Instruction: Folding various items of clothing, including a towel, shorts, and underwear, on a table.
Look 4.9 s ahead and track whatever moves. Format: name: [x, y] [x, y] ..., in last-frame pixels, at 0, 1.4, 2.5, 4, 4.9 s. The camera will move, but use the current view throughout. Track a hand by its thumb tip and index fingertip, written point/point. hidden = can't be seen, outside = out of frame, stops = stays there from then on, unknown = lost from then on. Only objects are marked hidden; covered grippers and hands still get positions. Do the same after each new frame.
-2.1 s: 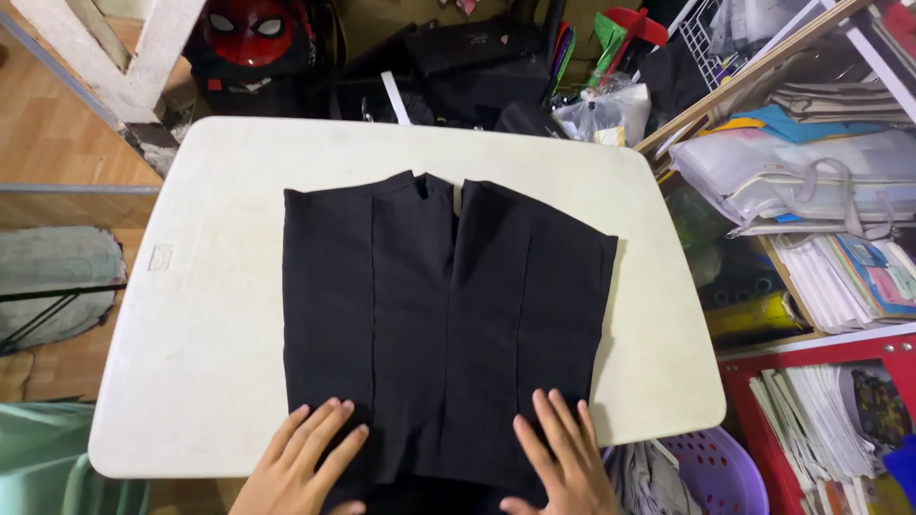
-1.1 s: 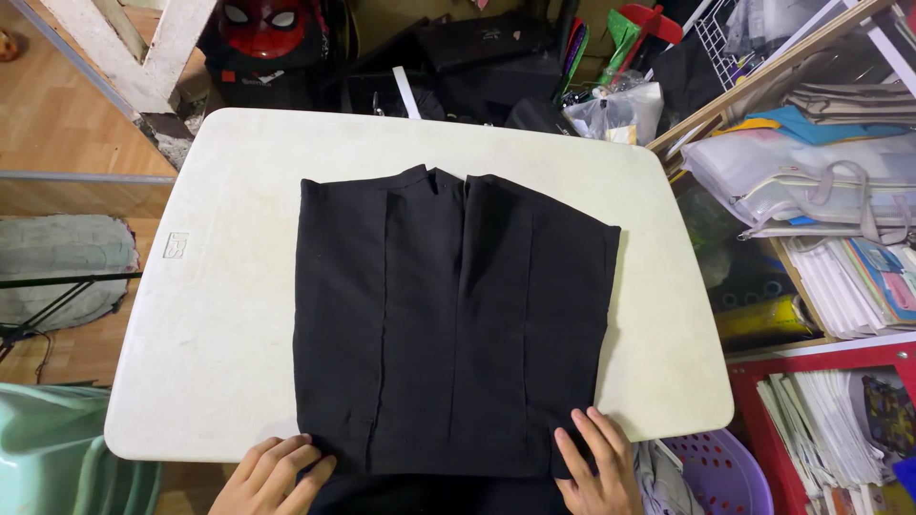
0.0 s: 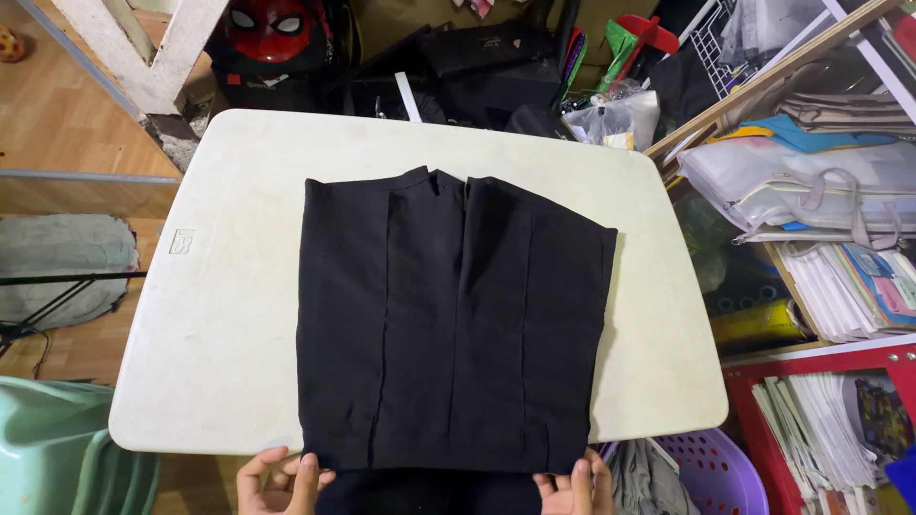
black shorts: [452, 326] [401, 303] [383, 302] [392, 310] [467, 384]
left hand: [304, 462]/[279, 454] [331, 449]/[298, 441] [332, 453]/[305, 441] [321, 441]/[293, 425] [345, 311]/[353, 300]
right hand: [583, 467]/[583, 444] [430, 411]/[438, 402] [323, 448]/[317, 439] [463, 320]/[475, 316] [373, 495]/[375, 500]

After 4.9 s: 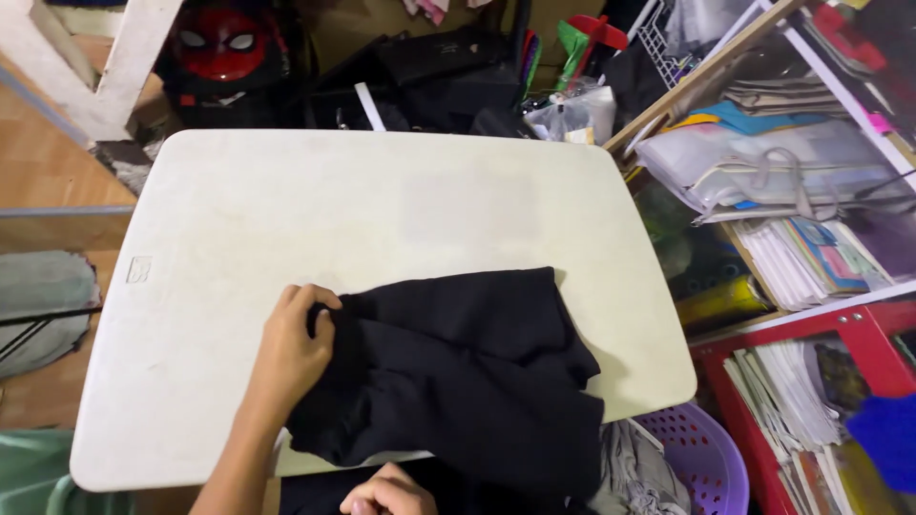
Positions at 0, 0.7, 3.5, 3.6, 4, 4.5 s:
black shorts: [451, 375] [436, 353] [417, 406] [412, 406] [442, 364] [447, 338]
left hand: [324, 313]/[331, 301] [309, 319]/[291, 307] [182, 494]/[171, 468] [190, 474]/[172, 446] [246, 333]/[226, 314] [310, 262]/[305, 257]
right hand: [367, 495]/[369, 499] [564, 362]/[572, 343] unknown

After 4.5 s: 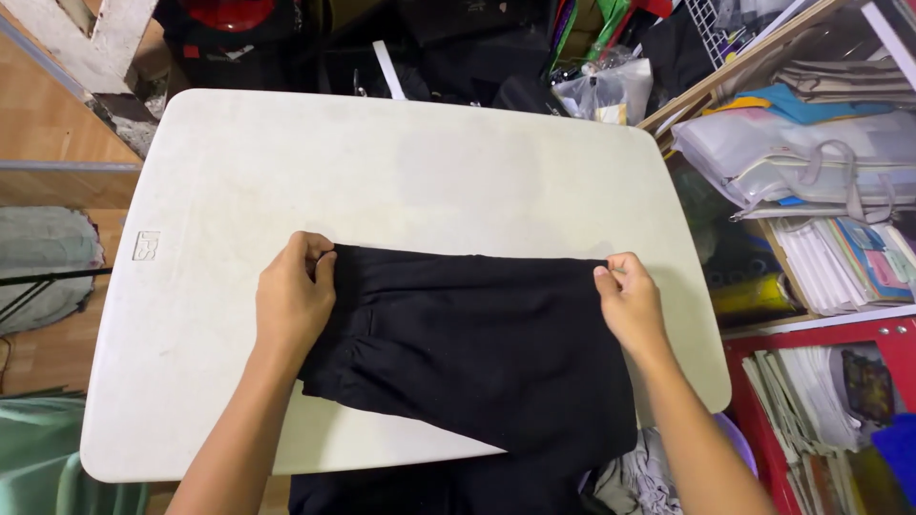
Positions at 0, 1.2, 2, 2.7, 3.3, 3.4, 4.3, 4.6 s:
black shorts: [472, 343] [474, 251] [468, 263] [470, 265] [468, 270] [466, 259] [456, 240] [449, 239]
left hand: [332, 257]/[326, 251] [361, 172]/[338, 166] [348, 183]/[341, 172] [360, 187]/[347, 170] [345, 200]/[329, 202] [343, 192]/[329, 192] [312, 273]/[289, 249] [310, 268]/[291, 258]
right hand: [598, 269]/[603, 270] [580, 189]/[591, 181] [565, 192]/[576, 184] [573, 199]/[587, 185] [572, 226]/[594, 220] [573, 216]/[595, 211] [554, 352]/[567, 338] [543, 347]/[555, 332]

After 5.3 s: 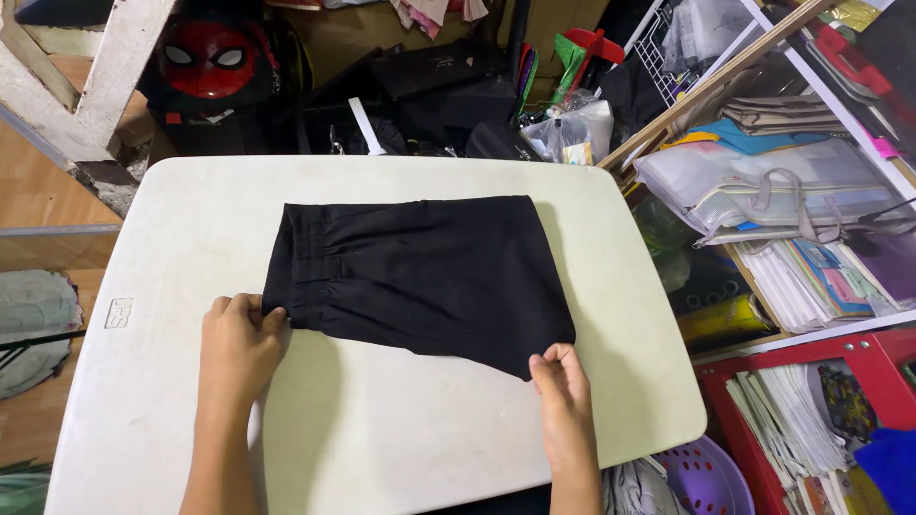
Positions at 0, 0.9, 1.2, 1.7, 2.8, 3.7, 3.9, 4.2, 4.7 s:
left hand: [280, 312]/[265, 314] [275, 315]/[257, 314] [329, 287]/[308, 251] [384, 257]/[354, 216] [379, 330]/[361, 279] [315, 311]/[297, 308] [296, 299]/[285, 300] [276, 294]/[267, 299] [375, 336]/[371, 298]
right hand: [533, 357]/[544, 363] [561, 364]/[578, 351] [524, 342]/[548, 305] [407, 267]/[416, 225] [467, 346]/[479, 295] [525, 374]/[548, 326] [527, 377]/[545, 329] [529, 376]/[546, 329] [535, 366]/[563, 335]

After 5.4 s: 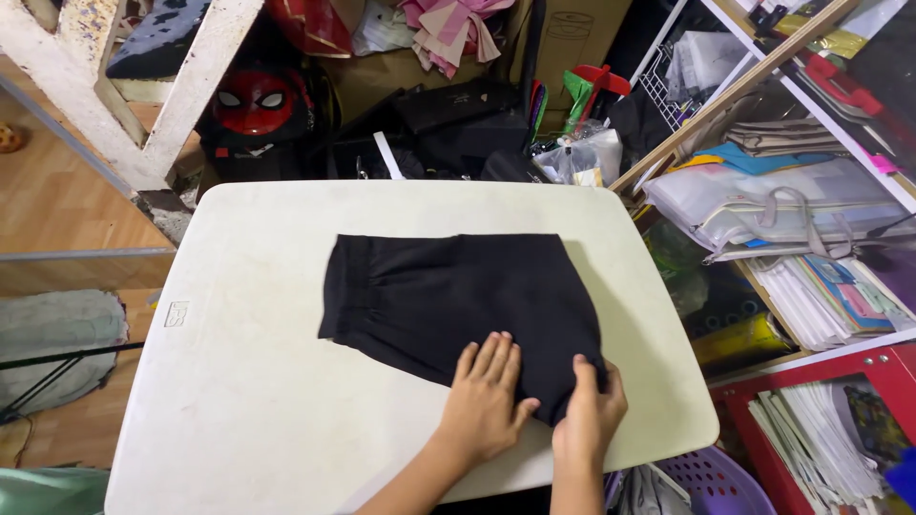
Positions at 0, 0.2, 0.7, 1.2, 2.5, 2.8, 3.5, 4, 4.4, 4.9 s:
black shorts: [465, 315] [487, 329] [450, 293] [417, 311] [478, 324] [471, 324] [465, 326] [466, 320] [560, 352] [866, 506]
left hand: [532, 401]/[508, 343] [528, 368]/[535, 344] [374, 286]/[437, 260] [361, 319]/[346, 286] [459, 321]/[486, 307] [420, 314]/[460, 320] [445, 375]/[431, 341] [437, 377]/[427, 345] [446, 382]/[448, 351] [453, 371]/[453, 343]
right hand: [580, 356]/[582, 351] [603, 360]/[607, 347] [439, 340]/[453, 325] [355, 379]/[356, 350] [469, 333]/[482, 321] [426, 326]/[440, 322] [467, 324]/[468, 308] [473, 311]/[501, 310] [588, 344]/[583, 324] outside

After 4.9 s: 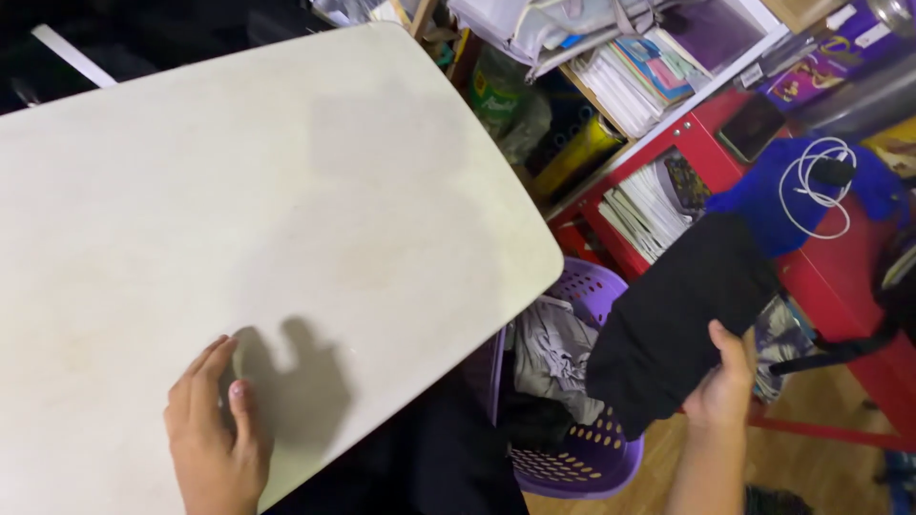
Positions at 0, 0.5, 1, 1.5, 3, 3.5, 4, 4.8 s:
black shorts: [684, 322] [556, 341] [563, 351] [563, 351] hidden hidden hidden hidden
left hand: [242, 379]/[234, 342] [245, 367]/[238, 340] [239, 380]/[230, 350] [159, 514]/[131, 483] unknown
right hand: [713, 327]/[724, 288] [566, 346]/[584, 331] [542, 350]/[562, 335] [485, 332]/[505, 292] outside/[110, 473] [323, 376]/[305, 358] [320, 370]/[306, 348] outside

